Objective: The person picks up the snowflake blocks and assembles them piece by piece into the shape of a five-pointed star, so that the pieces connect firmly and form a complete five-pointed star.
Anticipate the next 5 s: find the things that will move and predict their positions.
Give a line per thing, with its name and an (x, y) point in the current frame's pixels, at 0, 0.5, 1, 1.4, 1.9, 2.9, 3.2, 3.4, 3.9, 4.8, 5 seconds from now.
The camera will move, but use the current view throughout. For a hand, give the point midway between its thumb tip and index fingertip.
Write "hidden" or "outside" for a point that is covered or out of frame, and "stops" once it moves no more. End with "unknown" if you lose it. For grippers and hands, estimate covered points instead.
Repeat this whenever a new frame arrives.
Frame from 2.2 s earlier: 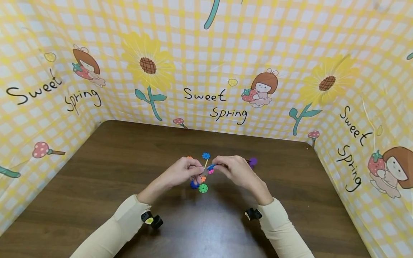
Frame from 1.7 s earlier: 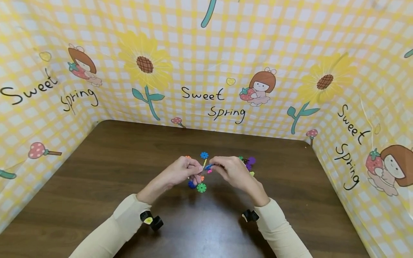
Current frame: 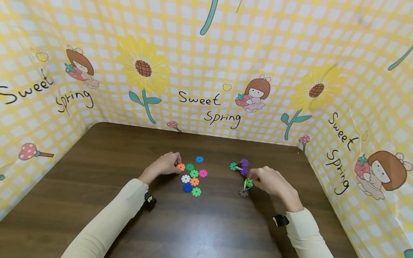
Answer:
orange snowflake block: (181, 167) (182, 172) (185, 179) (190, 178) (193, 175) (196, 172) (196, 174) (196, 173) (193, 173) stops
pink snowflake block: (203, 173) (203, 173) (203, 173) (203, 173) (202, 171) (203, 170) (204, 172) (202, 171) (199, 169) (194, 167) (196, 167)
orange snowflake block: (194, 182) (194, 182) (194, 182) (194, 182) (194, 182) (194, 182) (194, 182) (194, 182) (194, 182) (205, 175) (204, 173)
left hand: (174, 167) (175, 171) (181, 178) (185, 179) (186, 177) (188, 174) (190, 175) (189, 175) (186, 175) stops
right hand: (244, 180) (216, 174) (195, 172) (195, 173) (193, 175) (196, 173) (195, 174) (193, 174) (190, 182) (198, 173) (199, 171)

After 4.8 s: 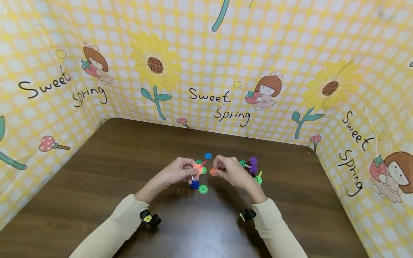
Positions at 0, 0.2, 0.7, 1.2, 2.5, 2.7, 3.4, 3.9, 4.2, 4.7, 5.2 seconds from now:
orange snowflake block: (198, 169) (200, 169) (202, 172) (203, 173) (221, 183) (227, 184) (253, 191) (257, 192) stops
pink snowflake block: (203, 163) (205, 163) (207, 165) (206, 165) (224, 176) (230, 178) (256, 186) hidden hidden hidden (261, 188)
orange snowflake block: (214, 172) (213, 170) (209, 169) (210, 171) (225, 181) (231, 183) (257, 190) (263, 193) stops
left hand: (192, 172) (194, 171) (195, 173) (197, 174) (200, 183) (194, 181) (188, 176) (185, 176) (187, 178) (191, 181) (193, 179)
right hand: (207, 170) (207, 167) (203, 169) (204, 171) (218, 179) (224, 182) (248, 189) (249, 185) (234, 183) (202, 186) (195, 189)

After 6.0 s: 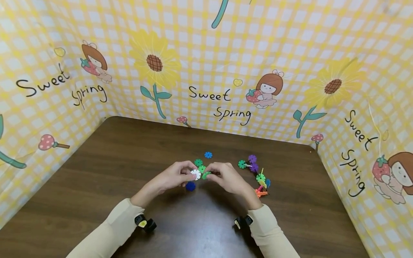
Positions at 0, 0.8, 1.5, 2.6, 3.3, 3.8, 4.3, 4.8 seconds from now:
white snowflake block: (196, 175) (197, 173) (196, 171) (192, 172) (194, 170) (198, 170) (202, 172) (206, 174)
light green snowflake block: (206, 175) (204, 172) (202, 168) (197, 166) (199, 165) (203, 164) (206, 166) (211, 168)
light green snowflake block: (202, 169) (202, 169) hidden (204, 172) (204, 169) (206, 169) (208, 171) (213, 173)

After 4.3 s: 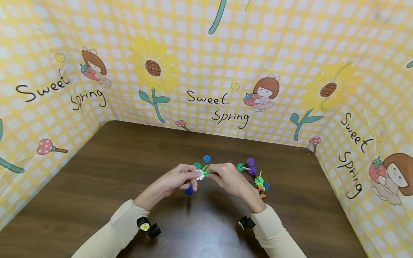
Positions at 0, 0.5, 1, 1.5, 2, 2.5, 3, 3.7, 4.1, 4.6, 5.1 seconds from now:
white snowflake block: (200, 175) (204, 177) (224, 191) (248, 205) (261, 210) (264, 203) (260, 201) stops
light green snowflake block: (205, 169) (209, 171) (229, 185) (252, 198) (265, 203) (268, 198) stops
light green snowflake block: (206, 173) (211, 175) (230, 188) (255, 201) (267, 207) (271, 202) stops
purple and green snowflake chain: (251, 170) (251, 170) (251, 170) (251, 170) (251, 170) (252, 171) (231, 161) (207, 175) (186, 184) (172, 184) (169, 188)
left hand: (193, 175) (197, 178) (197, 180) (213, 169) (228, 165) (232, 168) (212, 161) (187, 167) (178, 168) (172, 168) (175, 172)
right hand: (199, 176) (204, 178) (226, 192) (248, 203) (259, 207) (263, 201) (257, 192) (223, 172) (218, 172) (204, 170) (217, 173)

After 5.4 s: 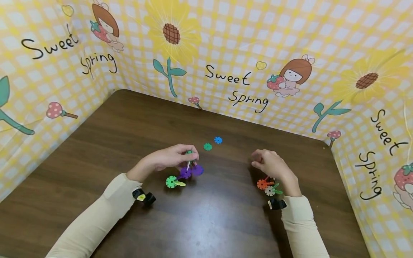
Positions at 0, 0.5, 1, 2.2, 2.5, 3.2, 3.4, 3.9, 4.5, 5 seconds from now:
blue, yellow and brown snowflake cluster: (272, 175) (269, 175) (260, 164) (225, 158) (222, 163) (227, 199) (227, 199) (228, 198) (224, 185) (223, 200)
purple and green snowflake chain: (186, 173) (190, 177) (189, 180) (203, 175) (203, 174) (201, 173) (200, 174) (200, 174) (202, 174) (199, 177)
left hand: (190, 158) (193, 162) (194, 164) (206, 166) (207, 163) (204, 162) (203, 162) (202, 163) (202, 155) (199, 153)
right hand: (244, 160) (256, 168) (249, 159) (217, 155) (214, 152) (211, 162) (211, 174) (219, 194) (220, 180) (216, 178)

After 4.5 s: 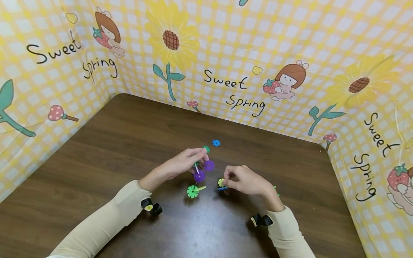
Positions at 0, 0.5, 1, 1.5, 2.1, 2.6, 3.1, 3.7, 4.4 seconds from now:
blue, yellow and brown snowflake cluster: (222, 186) (221, 202) (221, 202) (221, 202) (221, 202) (221, 202) (222, 196) (220, 174) (218, 175)
purple and green snowflake chain: (199, 175) (197, 177) (191, 178) (190, 179) (193, 179) stops
dark blue snowflake block: hidden hidden hidden (208, 173) (221, 179) (224, 180) hidden hidden (226, 181)
left hand: (200, 156) (197, 154) (193, 154) (192, 155) (196, 154) (197, 155) (196, 157) (197, 169) (198, 171)
right hand: (217, 181) (214, 179) (191, 173) (195, 175) (212, 180) (210, 184) (214, 194) (214, 173) (211, 173)

